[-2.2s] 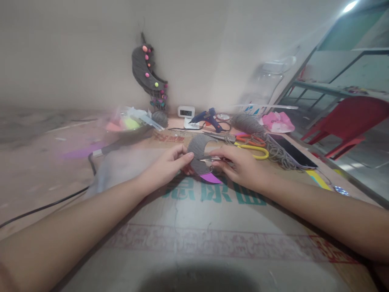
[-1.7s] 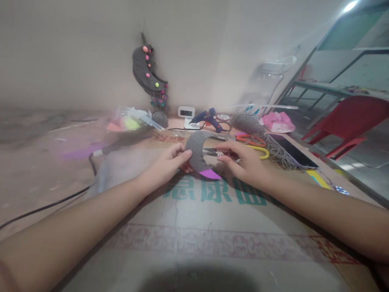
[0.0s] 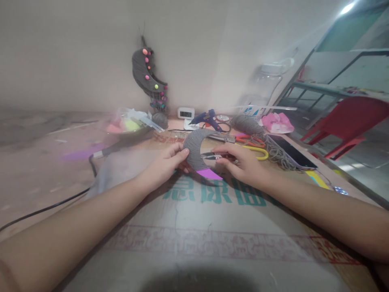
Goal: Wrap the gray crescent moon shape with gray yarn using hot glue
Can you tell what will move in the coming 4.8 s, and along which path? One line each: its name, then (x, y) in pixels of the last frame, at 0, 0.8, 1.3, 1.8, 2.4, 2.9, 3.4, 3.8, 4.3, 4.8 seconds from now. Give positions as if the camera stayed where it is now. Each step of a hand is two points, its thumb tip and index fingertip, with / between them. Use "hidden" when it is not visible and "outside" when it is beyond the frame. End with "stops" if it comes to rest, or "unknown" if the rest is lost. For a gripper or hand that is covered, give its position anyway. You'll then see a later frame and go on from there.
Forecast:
gray yarn-wrapped crescent moon: (194, 152) (194, 152) (194, 153) (194, 153) (195, 155) (197, 156) (197, 156) (187, 146) (189, 144) (191, 147)
small pink thread snips: (217, 157) (215, 160) (215, 160) (215, 158) (215, 160) (213, 162) (214, 160) (192, 195) (195, 198) (195, 198)
left hand: (193, 150)/(190, 157) (192, 151)/(190, 157) (192, 150)/(189, 157) (193, 151)/(190, 158) (194, 153)/(190, 159) (196, 154)/(191, 160) (197, 155)/(191, 161) (188, 144)/(183, 152) (189, 144)/(184, 153) (190, 147)/(185, 155)
right hand: (218, 159)/(212, 154) (215, 164)/(210, 158) (215, 164)/(209, 159) (216, 162)/(211, 155) (215, 163)/(208, 159) (213, 166)/(208, 158) (214, 162)/(208, 158) (197, 216)/(192, 189) (207, 162)/(204, 153) (207, 163)/(203, 162)

